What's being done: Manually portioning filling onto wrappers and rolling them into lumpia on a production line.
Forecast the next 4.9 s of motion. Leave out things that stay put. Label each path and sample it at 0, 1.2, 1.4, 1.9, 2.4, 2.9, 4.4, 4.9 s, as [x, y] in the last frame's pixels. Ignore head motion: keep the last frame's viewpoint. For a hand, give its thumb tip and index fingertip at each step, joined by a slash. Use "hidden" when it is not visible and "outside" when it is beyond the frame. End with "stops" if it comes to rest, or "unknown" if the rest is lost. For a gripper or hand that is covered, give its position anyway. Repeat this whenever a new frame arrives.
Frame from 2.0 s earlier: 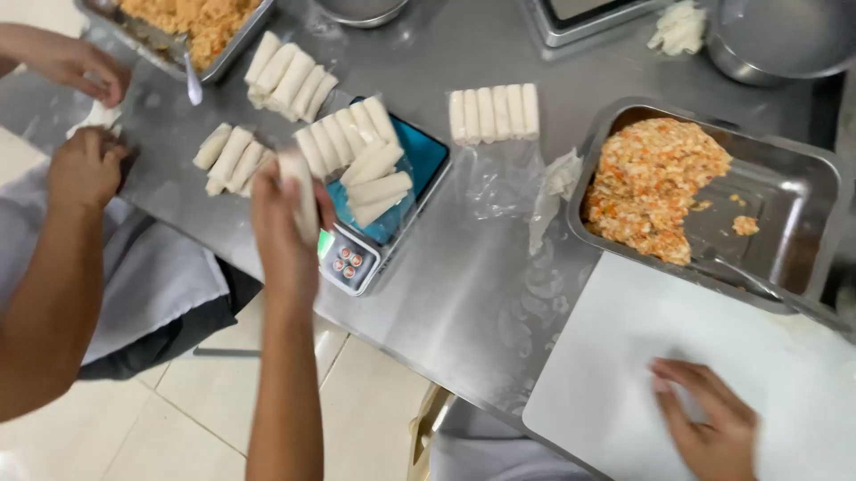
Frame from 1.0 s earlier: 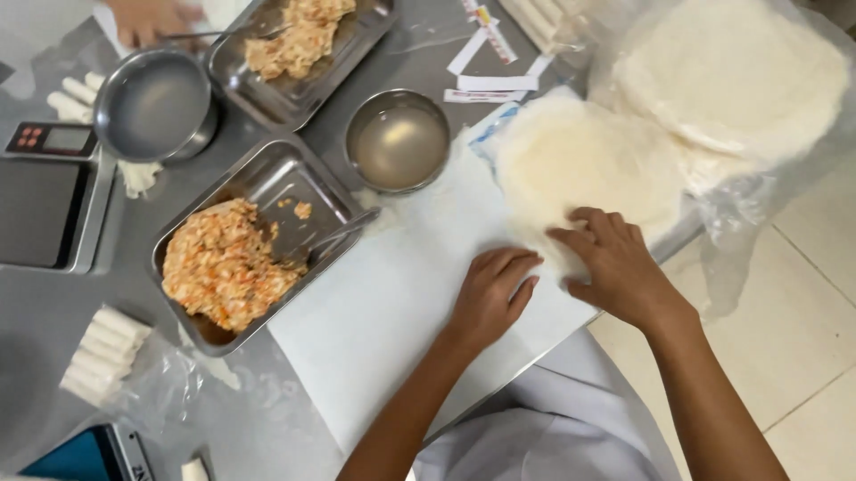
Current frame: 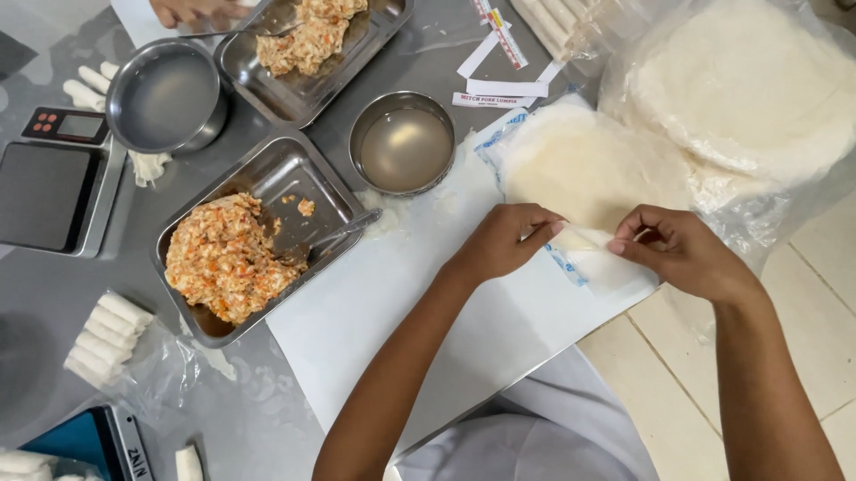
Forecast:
thin lumpia wrapper: [591, 184] [363, 359] [357, 406] [364, 371] [373, 363] stops
metal fork: [337, 232] [337, 232] [337, 232] [337, 232] [337, 232] [337, 232] [426, 355] [455, 368]
small portion of meat and carrot filling: hidden hidden hidden hidden hidden hidden [372, 399] [402, 400]
left hand: [559, 226]/[567, 227] [289, 395]/[270, 376] [281, 377]/[273, 356] [361, 403]/[344, 388] [411, 394]/[352, 361] [409, 395]/[354, 359] [395, 436]/[336, 413] [407, 439]/[348, 403]
right hand: [614, 243]/[622, 251] [452, 327]/[456, 329] [408, 342]/[417, 347] [403, 195]/[427, 172] [432, 375]/[394, 328] [353, 340]/[340, 298] [414, 334]/[430, 335] [458, 370]/[473, 366]

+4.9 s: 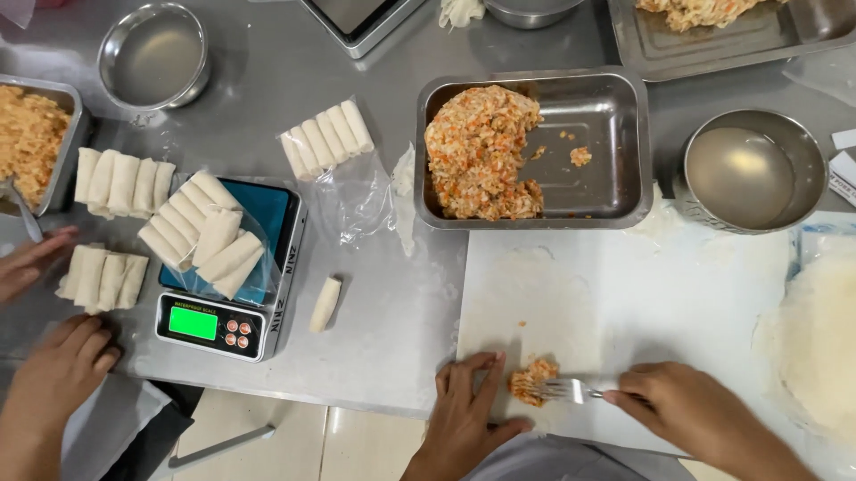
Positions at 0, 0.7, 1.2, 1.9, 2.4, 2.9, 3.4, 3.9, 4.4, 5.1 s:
thin lumpia wrapper: [531, 334] [531, 334] [523, 331] [537, 315] [537, 329] [536, 322] [518, 314] [531, 308] [539, 306] [538, 307]
metal fork: [598, 393] [606, 373] [611, 300] [591, 194] stops
left hand: [534, 423]/[502, 354] [527, 419]/[501, 354] [518, 422]/[507, 406] [526, 379]/[533, 348] [507, 385]/[511, 360] [497, 388]/[508, 355] [487, 384]/[511, 357] [529, 373]/[538, 350] [537, 372]/[543, 359] [540, 375]/[540, 363]
right hand: [608, 399]/[616, 404] [614, 375]/[644, 393] [657, 293]/[634, 281] [544, 382]/[540, 339] [576, 392]/[569, 360] [572, 386]/[563, 347] [553, 365]/[524, 351] [563, 364]/[553, 355] [721, 214]/[762, 184] [546, 314]/[526, 255]

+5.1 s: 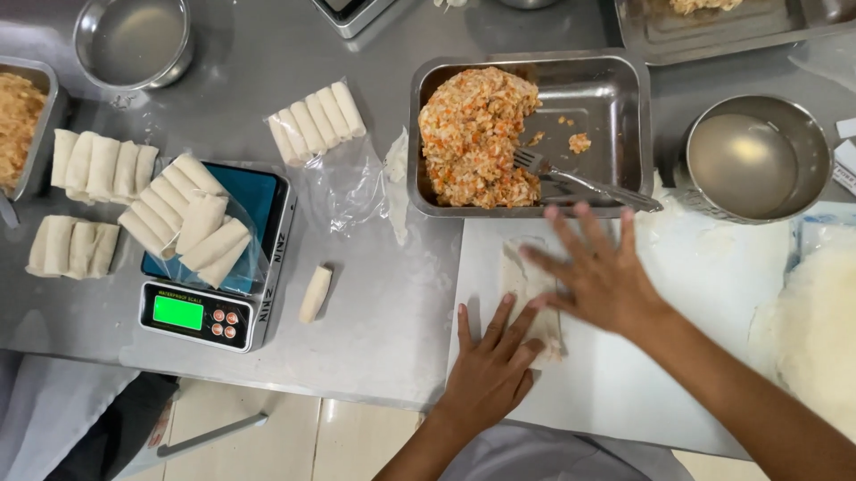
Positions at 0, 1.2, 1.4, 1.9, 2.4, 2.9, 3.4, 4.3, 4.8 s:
thin lumpia wrapper: [531, 297] [526, 292] [528, 286] [527, 278] [526, 277] [527, 264] [519, 255] [500, 260] [266, 292]
left hand: [531, 365]/[531, 353] [509, 326]/[508, 330] [518, 340]/[531, 324] [512, 295]/[507, 302] [505, 280]/[503, 280] [511, 281]/[520, 264] [504, 238]/[504, 246] [499, 262]/[496, 237] [266, 296]/[247, 286]
right hand: [538, 303]/[520, 243] [544, 332]/[544, 322] [547, 348]/[534, 336] [542, 320]/[532, 313] [543, 281]/[538, 278] [542, 279]/[530, 264] [533, 259]/[531, 260] [513, 274]/[501, 244] [366, 311]/[344, 279]

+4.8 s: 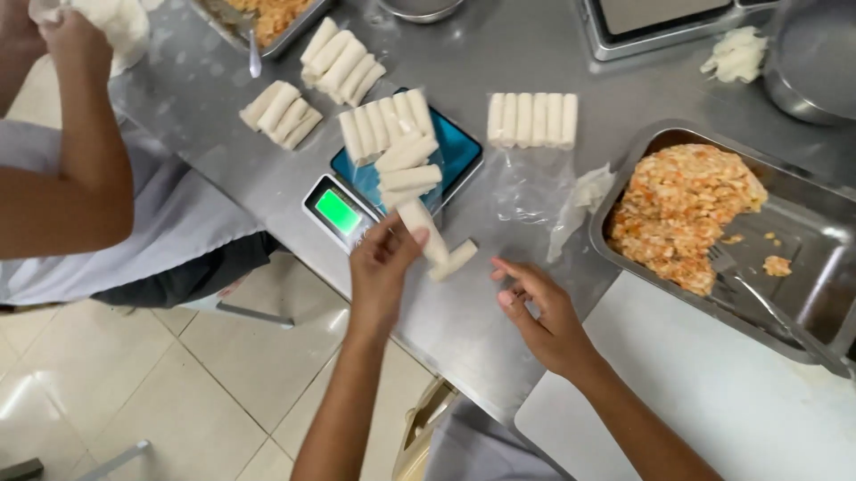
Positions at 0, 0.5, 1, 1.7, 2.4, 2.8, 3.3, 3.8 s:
thin lumpia wrapper: [421, 230] [415, 148] [394, 160] [394, 160] hidden hidden hidden hidden
bunch of lumpia rolls: [408, 171] [408, 171] [408, 171] [408, 171] [443, 160] [649, 351] [734, 473] [744, 463]
clear plastic bag of lumpia: [385, 124] [385, 124] [385, 124] [385, 124] [385, 124] [403, 116] [499, 213] [607, 322]
left hand: [426, 234]/[408, 216] [410, 163]/[416, 122] [274, 272]/[252, 260] [322, 320]/[312, 307] [413, 249]/[377, 202] [396, 152]/[413, 149] [680, 331]/[683, 336] [696, 462]/[708, 454]
right hand: [504, 295]/[496, 256] [486, 307]/[480, 275] [473, 286]/[473, 261] [430, 200]/[373, 129] [426, 189]/[439, 140] [617, 372]/[663, 333] outside [647, 471]/[690, 467]

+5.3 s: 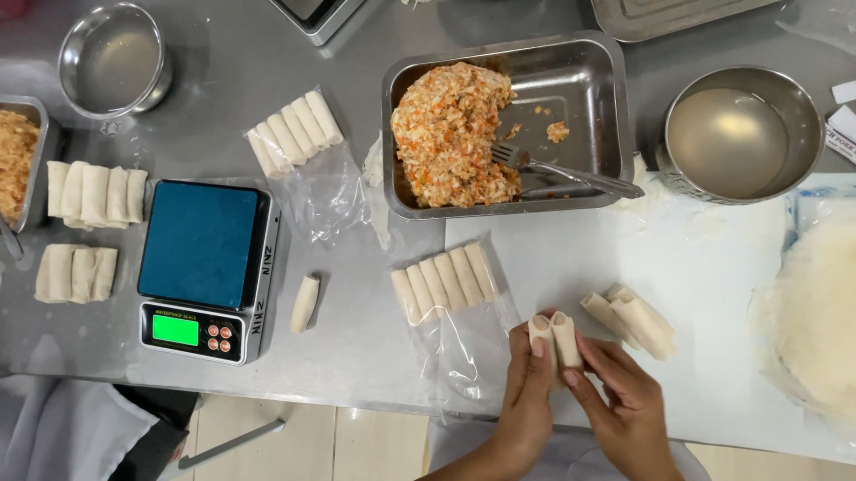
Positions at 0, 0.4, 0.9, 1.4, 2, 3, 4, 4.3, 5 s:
bunch of lumpia rolls: [556, 343] [538, 373] [567, 376] [580, 370] [576, 383] [591, 374] [588, 382] [577, 375] [574, 377]
left hand: [537, 342]/[556, 316] [558, 351]/[565, 336] [592, 343]/[592, 330] [595, 347]/[608, 325] [583, 345]/[602, 336] [610, 346]/[603, 320] [594, 356]/[602, 315] [529, 352]/[558, 307] [530, 353]/[558, 306]
right hand: [570, 377]/[576, 336] [550, 414]/[549, 366] [665, 349]/[681, 331] [615, 384]/[619, 348] [607, 395]/[610, 360] [641, 350]/[658, 335] [612, 400]/[616, 342] [583, 401]/[606, 341] [583, 403]/[610, 341]

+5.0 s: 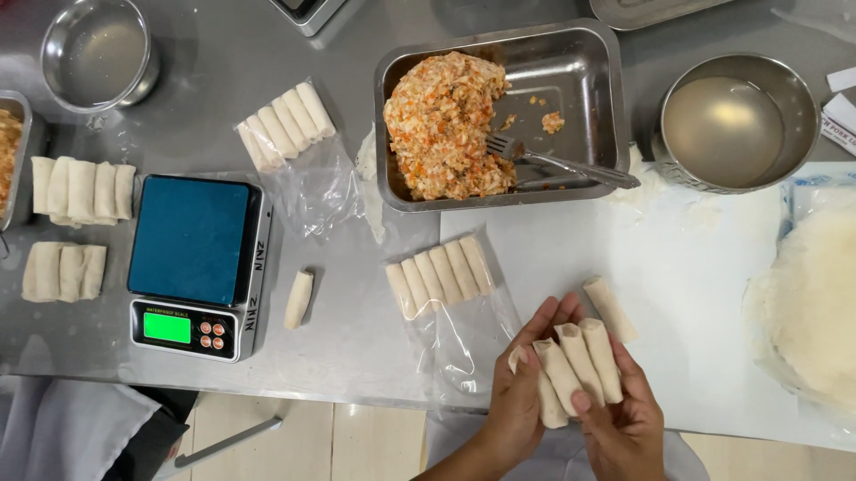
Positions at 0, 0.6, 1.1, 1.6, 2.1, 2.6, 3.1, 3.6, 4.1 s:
bunch of lumpia rolls: [570, 370] [563, 372] [553, 371] [575, 380] [772, 362] [628, 393] [579, 393] [576, 387] [540, 362]
clear plastic bag of lumpia: [440, 278] [440, 278] [440, 278] [440, 278] [440, 278] [443, 280] [460, 297] stops
left hand: [525, 347]/[553, 299] [574, 351]/[572, 322] [561, 350]/[556, 318] [511, 379]/[506, 303] [618, 344]/[588, 286] [463, 406]/[469, 400] [564, 412]/[541, 396] [561, 412]/[551, 419] [552, 417]/[553, 409]
right hand: [579, 397]/[605, 334] [569, 404]/[598, 346] [588, 381]/[582, 334] [554, 425]/[609, 353] [754, 393]/[824, 342] [609, 424]/[657, 364] [561, 444]/[589, 367] [567, 430]/[600, 365] [549, 402]/[566, 336]

